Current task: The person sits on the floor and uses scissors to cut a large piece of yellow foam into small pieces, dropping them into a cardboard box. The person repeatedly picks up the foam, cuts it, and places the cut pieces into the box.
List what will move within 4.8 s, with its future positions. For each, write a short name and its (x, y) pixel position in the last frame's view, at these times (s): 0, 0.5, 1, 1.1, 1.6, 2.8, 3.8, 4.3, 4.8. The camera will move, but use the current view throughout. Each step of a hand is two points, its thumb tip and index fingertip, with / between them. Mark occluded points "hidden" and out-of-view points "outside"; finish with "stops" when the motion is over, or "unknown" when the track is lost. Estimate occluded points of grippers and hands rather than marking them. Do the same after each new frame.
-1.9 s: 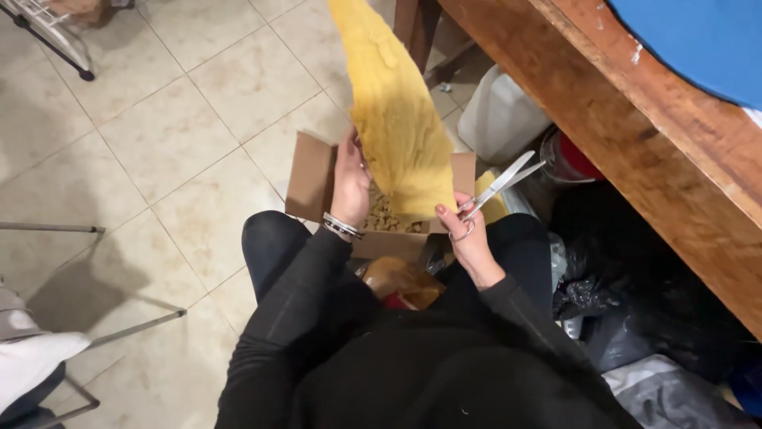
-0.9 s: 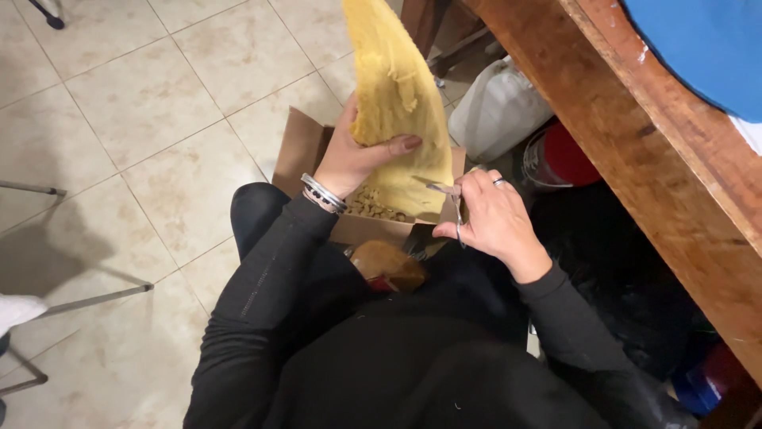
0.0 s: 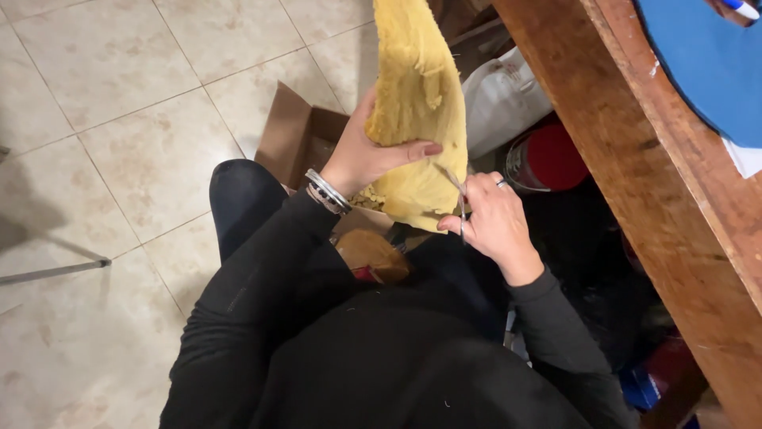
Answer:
metal scissors: (460, 191) (460, 190) (459, 187) (460, 186) (458, 182) (459, 180) (462, 175) (446, 171) (445, 170)
large yellow foam sheet: (417, 113) (414, 110) (423, 120) (422, 119) (413, 126) (428, 167) (431, 173) (414, 211) (407, 200)
left hand: (428, 154)/(409, 78) (423, 151)/(407, 78) (438, 169)/(417, 99) (436, 167)/(416, 99) (419, 149)/(410, 78) (434, 167)/(430, 134) (433, 157)/(437, 125) (430, 159)/(433, 147) (422, 164)/(419, 157)
right hand: (433, 226)/(464, 199) (436, 227)/(466, 216) (433, 228)/(462, 191) (432, 225)/(463, 198) (436, 222)/(466, 208) (442, 224)/(473, 190) (447, 218)/(476, 207) (438, 211)/(459, 188) (441, 204)/(461, 189)

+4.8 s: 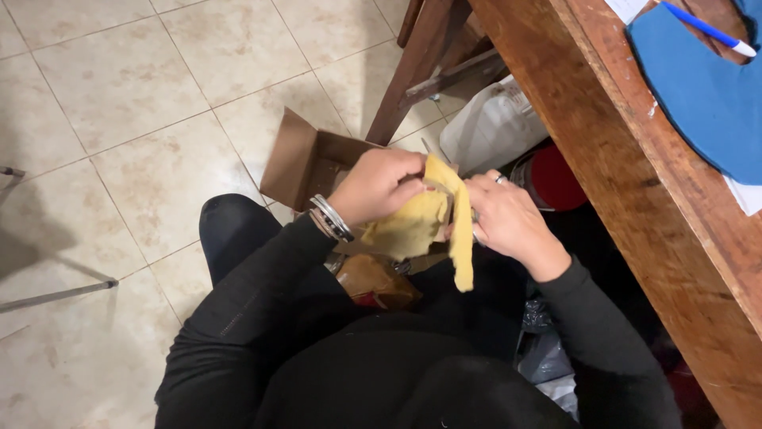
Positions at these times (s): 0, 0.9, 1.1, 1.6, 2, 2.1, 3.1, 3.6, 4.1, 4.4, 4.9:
metal scissors: (448, 191) (444, 196) (451, 200) (457, 208) (502, 210) (493, 207) (400, 214) (395, 220) (437, 203) (425, 210) (394, 218)
large yellow foam sheet: (411, 220) (394, 246) (408, 223) (398, 228) (400, 192) (416, 193) outside outside hidden hidden hidden
narrow yellow foam strip: hidden hidden hidden hidden (483, 197) (476, 206) (387, 193) (376, 195) (427, 178) (412, 182) (361, 193)
left hand: (425, 186)/(422, 179) (429, 194)/(447, 167) (437, 210)/(464, 191) (445, 209)/(448, 190) (420, 176)/(434, 164) (416, 190)/(429, 183) outside outside (414, 214)/(414, 193) (393, 205)/(397, 193) (352, 191)/(354, 184)
right hand: (444, 225)/(464, 210) (448, 253)/(464, 237) (449, 258)/(463, 248) (460, 226)/(453, 237) (484, 251)/(473, 231) (442, 234)/(468, 193) (387, 227)/(392, 218) (382, 231)/(386, 221) (403, 224)/(411, 224) (404, 232)/(404, 234) (386, 240)/(390, 248)

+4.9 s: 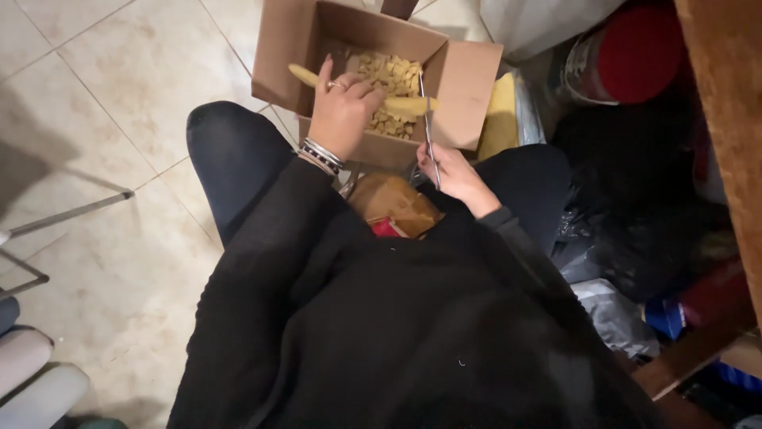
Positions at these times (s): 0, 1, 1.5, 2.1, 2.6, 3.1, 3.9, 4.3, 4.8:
metal scissors: (429, 129) (422, 132) (421, 126) (421, 129) (417, 141) (420, 128) (420, 129) (414, 135) (412, 140)
narrow yellow foam strip: (387, 101) (398, 102) (388, 108) (394, 108) (396, 109) (392, 108) (386, 106) (394, 117) (389, 107)
left hand: (376, 99)/(378, 88) (379, 110)/(379, 106) (381, 122)/(373, 103) (377, 111)/(373, 106) (378, 111)/(379, 106) (383, 122)/(381, 101) (383, 126)/(380, 100) (396, 128)/(398, 107) (390, 121)/(387, 100)
right hand: (421, 158)/(424, 164) (414, 157)/(417, 162) (412, 150)/(423, 172) (413, 152)/(426, 174) (409, 163)/(413, 170) (411, 152)/(422, 174) (410, 150)/(420, 172) (406, 159)/(413, 169) (406, 166)/(409, 172)

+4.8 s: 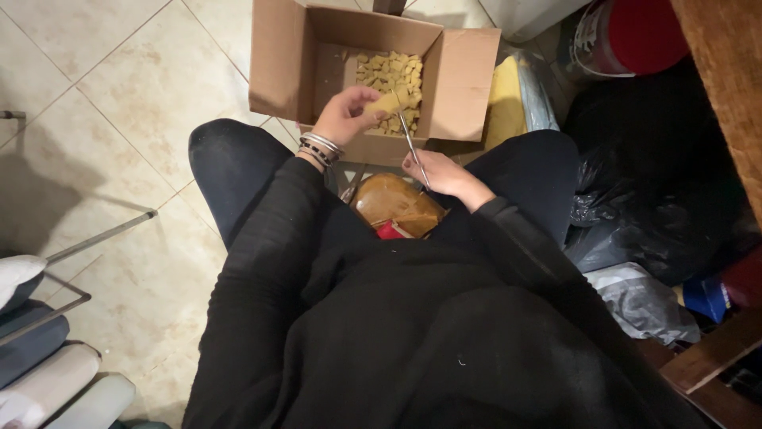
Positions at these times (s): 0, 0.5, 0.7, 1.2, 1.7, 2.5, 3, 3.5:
left hand: (385, 119)/(381, 98) (378, 115)/(375, 92) (390, 123)/(389, 102) (384, 116)/(382, 98) (378, 111)/(371, 92) (371, 101)/(370, 84) (376, 103)/(371, 94) (383, 109)/(375, 101)

